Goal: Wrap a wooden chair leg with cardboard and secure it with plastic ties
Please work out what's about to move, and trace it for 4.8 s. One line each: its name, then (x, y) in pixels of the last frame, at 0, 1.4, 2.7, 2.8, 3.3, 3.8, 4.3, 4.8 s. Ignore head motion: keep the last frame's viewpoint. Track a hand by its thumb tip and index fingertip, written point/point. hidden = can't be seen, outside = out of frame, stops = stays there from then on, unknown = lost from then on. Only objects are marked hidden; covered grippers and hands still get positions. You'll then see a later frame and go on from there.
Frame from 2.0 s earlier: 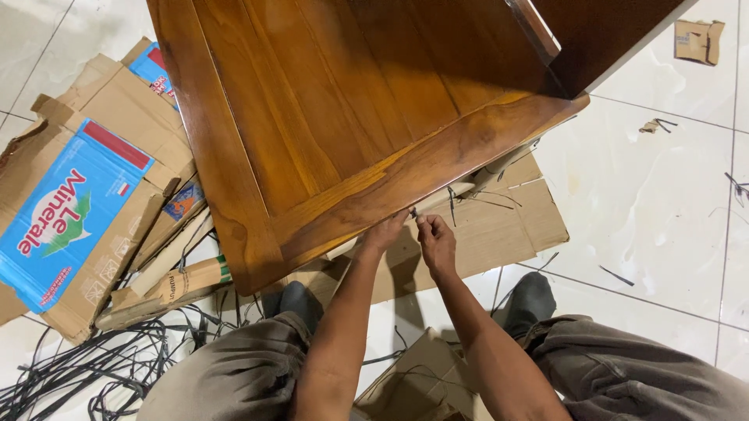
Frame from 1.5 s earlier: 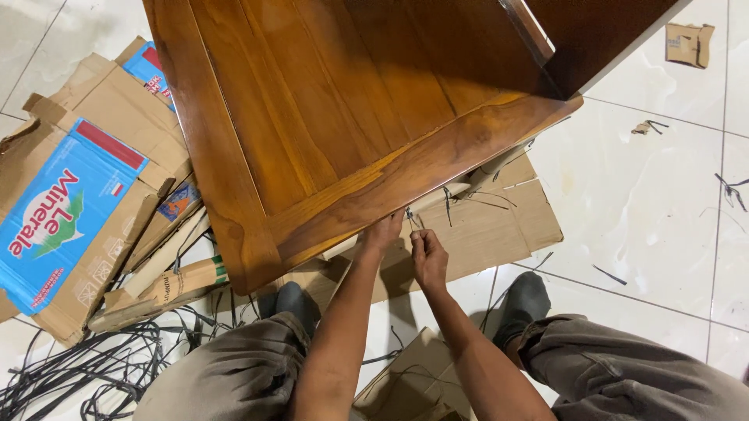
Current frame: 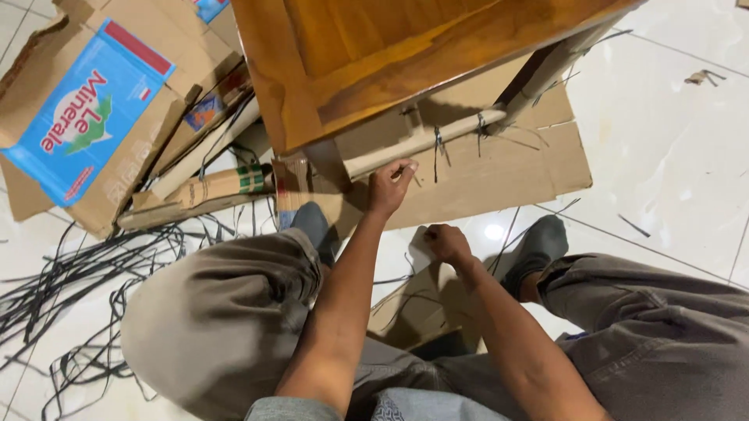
black plastic tie: hidden (427, 204) (488, 202) (488, 198) (445, 189) (420, 164) (405, 165) (403, 169)
black plastic tie: hidden (406, 210) (436, 219) (434, 223) (423, 241) stops
left hand: (413, 168)/(415, 168) (394, 220)/(396, 219) (415, 249)/(415, 248) (418, 245)/(412, 240) (402, 163)/(406, 155) (403, 140)/(400, 154) (404, 143)/(398, 137) (399, 142)/(394, 140)
right hand: (428, 240)/(429, 238) (446, 201)/(446, 199) (478, 203)/(473, 203) (480, 202)/(474, 202) (440, 189)/(438, 195) (419, 171)/(417, 176) (411, 166)/(407, 163) (410, 169)/(405, 168)

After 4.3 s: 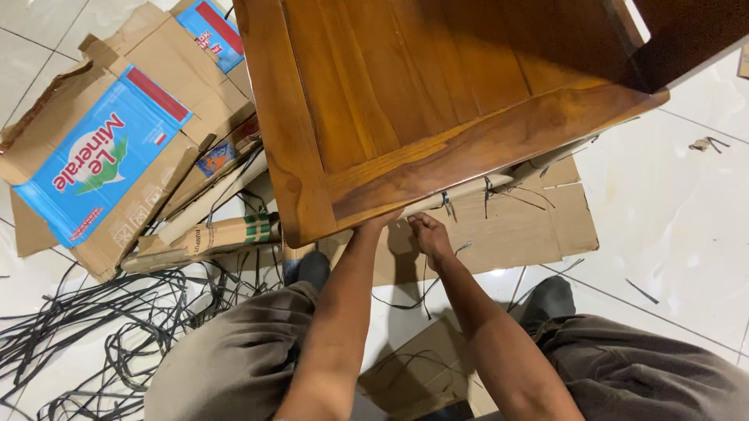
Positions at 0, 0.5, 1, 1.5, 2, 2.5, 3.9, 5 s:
left hand: (404, 194)/(397, 188) (399, 197)/(393, 195) (399, 195)/(395, 199) (406, 211)/(393, 214) (408, 213)/(412, 207) (406, 209)/(409, 204) (407, 199)/(407, 208) (409, 203)/(402, 198)
right hand: (411, 220)/(406, 216) (409, 223)/(404, 222) (413, 223)/(410, 227) (411, 229)/(411, 237) (419, 196)/(416, 201) (436, 184)/(432, 183) (414, 226)/(414, 211) (409, 223)/(408, 221)

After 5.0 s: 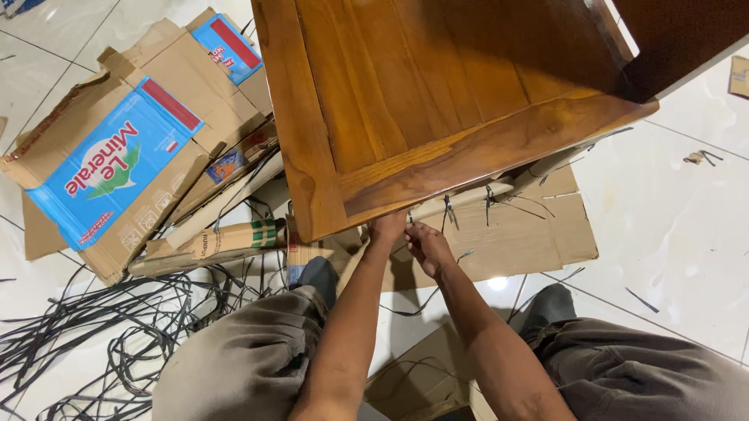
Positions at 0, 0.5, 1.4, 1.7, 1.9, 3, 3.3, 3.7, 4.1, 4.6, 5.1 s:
left hand: (408, 209)/(401, 206) (410, 208)/(399, 201) (412, 217)/(410, 212) (411, 212)/(400, 211) (411, 213)/(396, 205) (408, 221)/(410, 217) (410, 220)/(413, 217) (412, 224)/(410, 219) (411, 221)/(413, 217) stops
right hand: (408, 227)/(407, 226) (413, 228)/(408, 229) (415, 237)/(417, 244) (418, 235)/(422, 241) (417, 238)/(419, 246) (412, 218)/(418, 220) (421, 223)/(425, 225) (413, 229)/(415, 233) (418, 224)/(419, 222) (418, 222)/(426, 221) (418, 221)/(418, 222)

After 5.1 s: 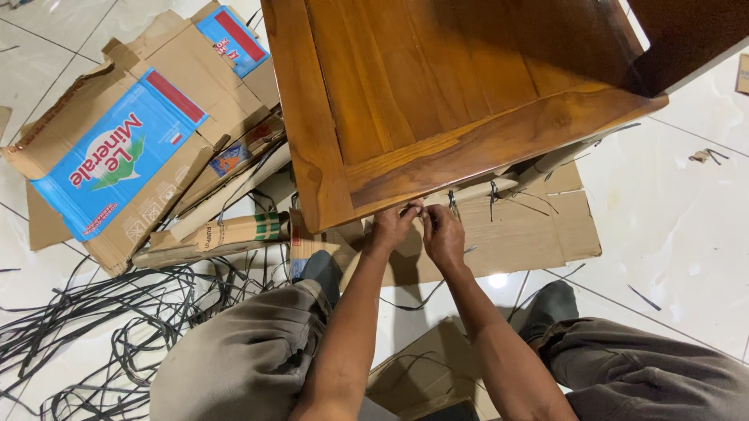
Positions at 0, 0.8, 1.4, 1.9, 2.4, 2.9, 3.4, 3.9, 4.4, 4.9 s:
left hand: (419, 210)/(421, 207) (418, 212)/(408, 202) (409, 205)/(402, 199) (411, 208)/(405, 198) (418, 206)/(411, 203) (415, 212)/(408, 205) (414, 214)/(413, 211) (413, 213)/(415, 208) (412, 214)/(408, 210) (413, 214)/(416, 209)

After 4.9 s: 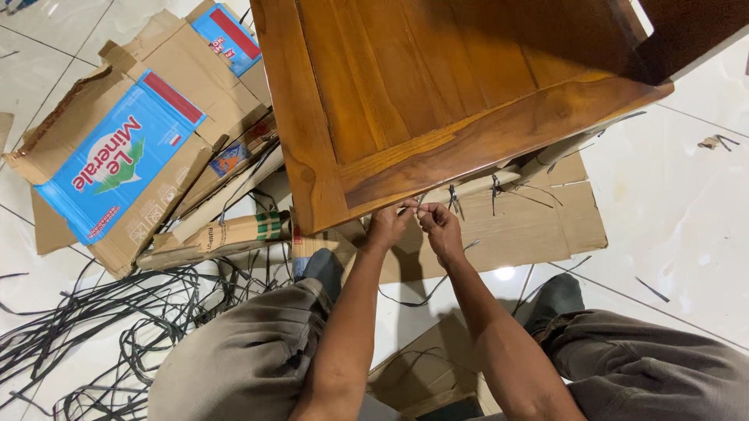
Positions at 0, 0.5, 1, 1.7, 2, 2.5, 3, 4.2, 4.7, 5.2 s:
black plastic tie: (426, 297) (426, 297) (426, 297) (426, 297) (427, 302) (432, 294) (423, 258) hidden hidden (402, 278)
left hand: (413, 212)/(417, 208) (411, 213)/(413, 209) (410, 208)/(412, 205) (403, 210)/(411, 203) (397, 211)/(407, 200) (387, 220)/(394, 205) (383, 228)/(392, 213) (397, 225)/(390, 218) (400, 214)/(395, 225) (397, 224)/(388, 216)
right hand: (418, 214)/(419, 211) (418, 215)/(418, 212) (422, 223)/(420, 224) (428, 272)/(429, 265) (437, 285)/(433, 276) (441, 293)/(440, 287) (425, 255)/(426, 262) (389, 229)/(384, 224) (399, 232)/(394, 229) (390, 234)/(386, 231)

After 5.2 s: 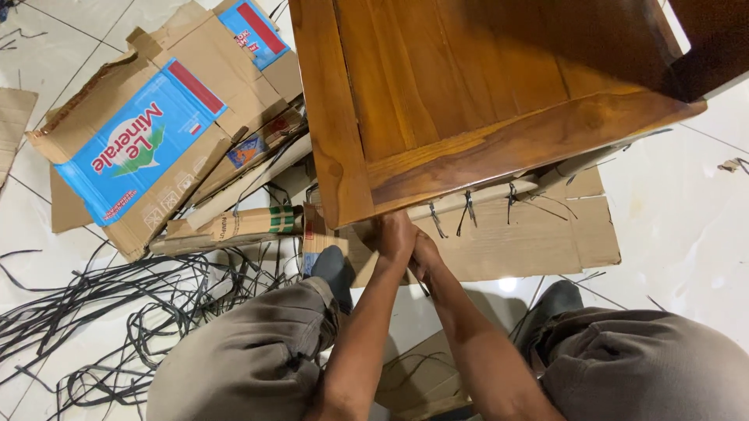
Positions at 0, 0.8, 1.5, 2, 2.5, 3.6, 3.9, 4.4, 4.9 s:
black plastic tie: (421, 281) (412, 250) (403, 230) (401, 233) (401, 231) (407, 227) stops
left hand: (414, 227)/(406, 218) (406, 237)/(401, 221) (400, 239)/(404, 231) (404, 232)/(411, 231) (413, 232)/(417, 238) (411, 213)/(407, 208) (408, 221)/(409, 220) (408, 233)/(404, 230) (410, 231)/(405, 230)
right hand: (407, 236)/(404, 233) (411, 244)/(409, 238) (409, 230)/(408, 230) (397, 219)/(401, 230) (398, 215)/(405, 228) (408, 227)/(405, 227) (413, 231)/(410, 230) (409, 242)/(406, 244) (411, 251)/(409, 254)

